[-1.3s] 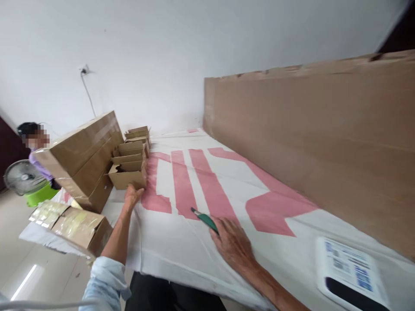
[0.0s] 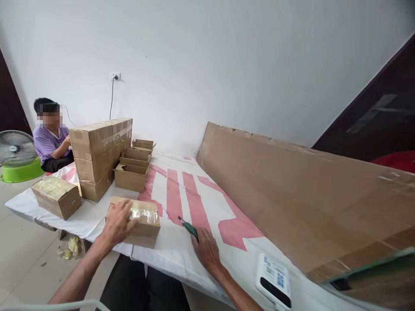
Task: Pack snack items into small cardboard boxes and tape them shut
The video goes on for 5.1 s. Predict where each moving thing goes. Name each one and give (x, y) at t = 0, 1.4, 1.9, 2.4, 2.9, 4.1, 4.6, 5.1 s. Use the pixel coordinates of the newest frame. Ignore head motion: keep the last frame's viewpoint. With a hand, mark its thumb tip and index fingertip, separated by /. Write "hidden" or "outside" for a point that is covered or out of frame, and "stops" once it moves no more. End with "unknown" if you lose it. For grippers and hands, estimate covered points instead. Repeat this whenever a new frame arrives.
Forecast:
green utility knife: (189, 228) (170, 207) (140, 203) (137, 203) (171, 204) (183, 231) (188, 238) (193, 246)
left hand: (135, 216)/(133, 203) (119, 214)/(122, 210) (121, 217)/(126, 212) (121, 217)/(126, 210) (120, 216)/(126, 208) (124, 232)/(123, 200) (133, 219)/(128, 206) (112, 206)/(116, 202)
right hand: (194, 234)/(191, 228) (170, 209)/(168, 215) (146, 203)/(144, 208) (142, 202)/(144, 210) (176, 200)/(180, 206) (186, 235)/(185, 231) (146, 221)/(149, 225) (169, 214)/(169, 220)

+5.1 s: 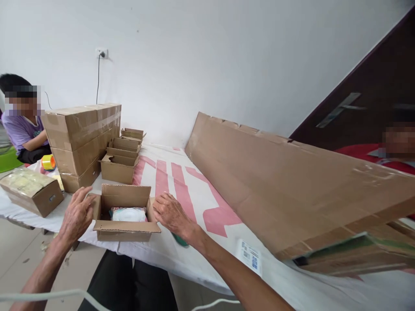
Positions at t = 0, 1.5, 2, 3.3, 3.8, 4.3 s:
small taped cardboard box: (125, 218) (122, 224) (128, 224) (145, 232) stops
pink and white packet: (128, 214) (122, 218) (130, 199) (124, 171) (124, 172) (119, 160)
left hand: (94, 204)/(99, 199) (114, 239)/(107, 211) (116, 236)/(110, 210) (112, 166)/(117, 166) (112, 165)/(117, 166) (109, 164)/(118, 151)
right hand: (156, 209)/(156, 214) (133, 223)/(126, 216) (140, 203)/(130, 185) (139, 167)/(132, 164) (137, 166)/(131, 166) (129, 170)/(128, 145)

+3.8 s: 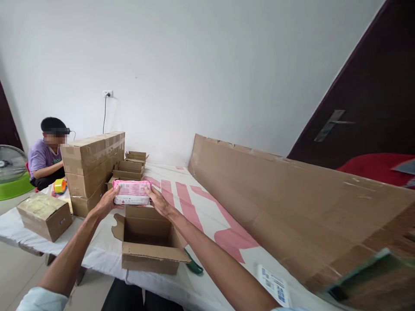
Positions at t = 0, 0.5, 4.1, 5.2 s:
small taped cardboard box: (150, 243) (150, 243) (150, 243) (162, 232)
pink and white packet: (132, 193) (128, 182) (129, 191) (129, 191)
left hand: (121, 186)/(126, 187) (120, 185)/(126, 174) (124, 225)/(122, 215) (131, 256)/(131, 237)
right hand: (144, 187)/(138, 187) (137, 190)/(135, 168) (190, 261)/(184, 253) (172, 269)/(171, 242)

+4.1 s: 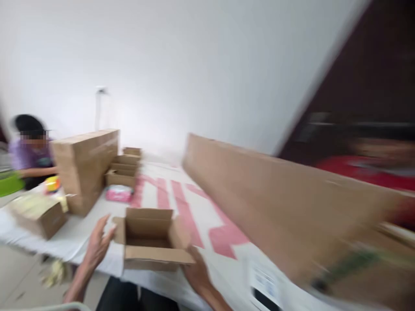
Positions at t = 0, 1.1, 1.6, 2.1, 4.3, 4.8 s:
small taped cardboard box: (150, 242) (148, 233) (124, 215) (114, 197) (116, 192) (116, 192)
left hand: (115, 226)/(112, 216) (122, 256)/(122, 238) (104, 231)/(101, 227) (101, 213)/(90, 212) unknown
right hand: (179, 258)/(174, 251) (162, 267)/(161, 240) unknown

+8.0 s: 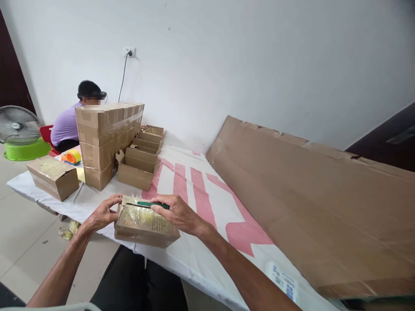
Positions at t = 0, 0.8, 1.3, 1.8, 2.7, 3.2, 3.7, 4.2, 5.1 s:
green utility knife: (149, 205) (138, 203) (141, 205) (156, 208) (182, 212) (186, 215) (193, 220) (216, 218) (208, 253)
left hand: (126, 218)/(131, 206) (121, 220)/(130, 207) (121, 219)/(130, 205) (121, 216)/(130, 206) (125, 215)/(132, 207) (124, 215)/(130, 210) (125, 215)/(133, 209) (125, 215)/(132, 208) (125, 216)/(133, 197)
right hand: (152, 205)/(147, 208) (141, 201)/(141, 208) (144, 203)/(152, 211) unknown

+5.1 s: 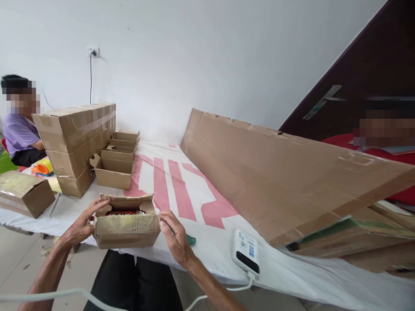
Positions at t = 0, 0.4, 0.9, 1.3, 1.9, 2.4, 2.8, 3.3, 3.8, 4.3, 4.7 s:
small taped cardboard box: (127, 223) (127, 225) (127, 229) (126, 230) (125, 231) (126, 230) (125, 230) (127, 228) (130, 226) stops
left hand: (105, 223)/(111, 202) (109, 222)/(111, 201) (102, 236)/(101, 227) (105, 229)/(102, 232) (100, 223)/(99, 231) (102, 230)/(108, 230) (101, 227)/(103, 237) (106, 225)/(106, 235) (108, 225)/(107, 232) (121, 224)/(126, 222) (127, 225)/(134, 225)
right hand: (162, 221)/(156, 222) (159, 234)/(153, 229) (149, 228)/(147, 228) (110, 229)/(111, 230) (110, 229)/(113, 238) (108, 229)/(110, 237) (117, 231)/(116, 231) (137, 227)/(133, 230) (150, 225)/(147, 230) (133, 221)/(133, 230) (140, 224)/(137, 225)

